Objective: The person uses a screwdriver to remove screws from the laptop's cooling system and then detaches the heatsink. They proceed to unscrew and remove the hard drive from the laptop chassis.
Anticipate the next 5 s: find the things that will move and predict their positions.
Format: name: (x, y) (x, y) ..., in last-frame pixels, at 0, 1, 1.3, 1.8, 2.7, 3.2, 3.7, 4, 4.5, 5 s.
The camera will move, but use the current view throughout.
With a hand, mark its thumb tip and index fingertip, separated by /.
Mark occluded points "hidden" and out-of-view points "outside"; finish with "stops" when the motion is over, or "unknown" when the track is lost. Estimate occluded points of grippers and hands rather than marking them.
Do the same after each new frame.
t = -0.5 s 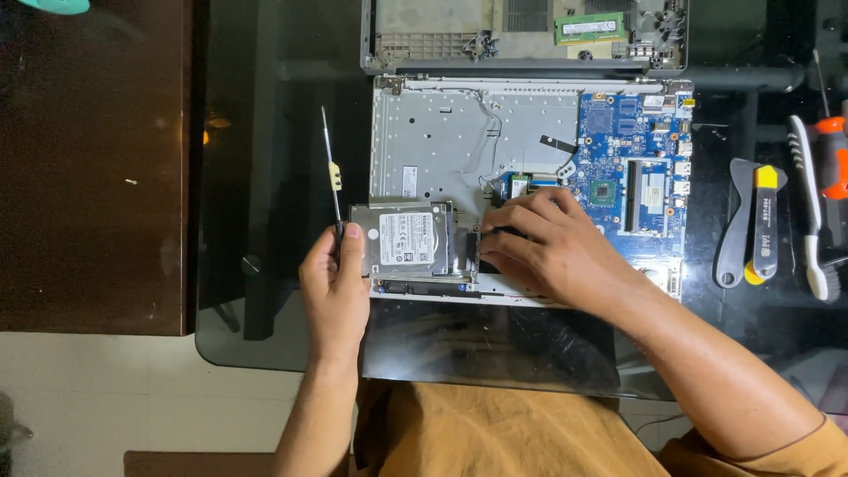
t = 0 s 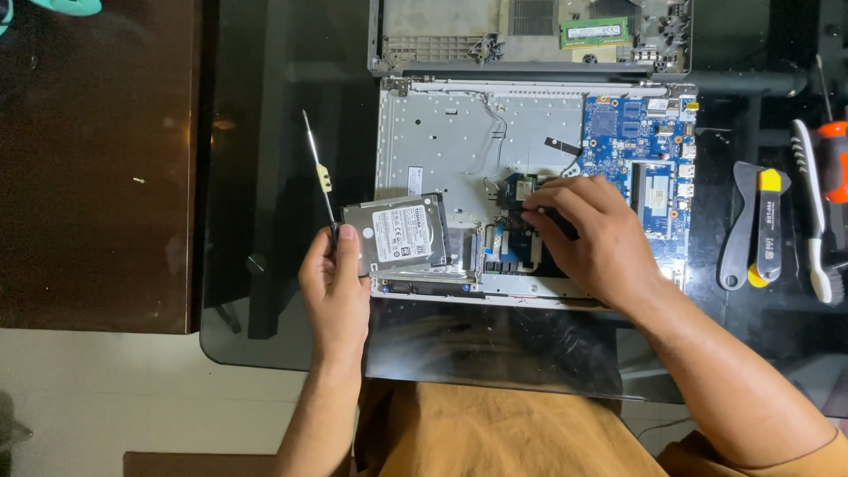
silver laptop hard drive with white label: (396, 235) (392, 233) (393, 225) (449, 259) outside outside outside outside hidden hidden
thin black-handled screwdriver with yellow piece on shaft: (325, 186) (320, 186) (316, 194) (401, 217) (363, 215) (366, 212) (356, 207) (364, 198) (373, 194) (386, 195)
left hand: (355, 227)/(367, 234) (354, 223)/(359, 222) (360, 233)/(355, 221) (425, 265)/(404, 265) (369, 254)/(359, 248) (371, 252)/(359, 246) (343, 251)/(357, 245) (351, 244)/(353, 233) (363, 235)/(360, 224) (367, 236)/(366, 224)
right hand: (531, 213)/(523, 204) (503, 251)/(497, 231) (501, 259)/(504, 231) (482, 286)/(474, 229) outside outside outside (715, 137)/(753, 195) unknown

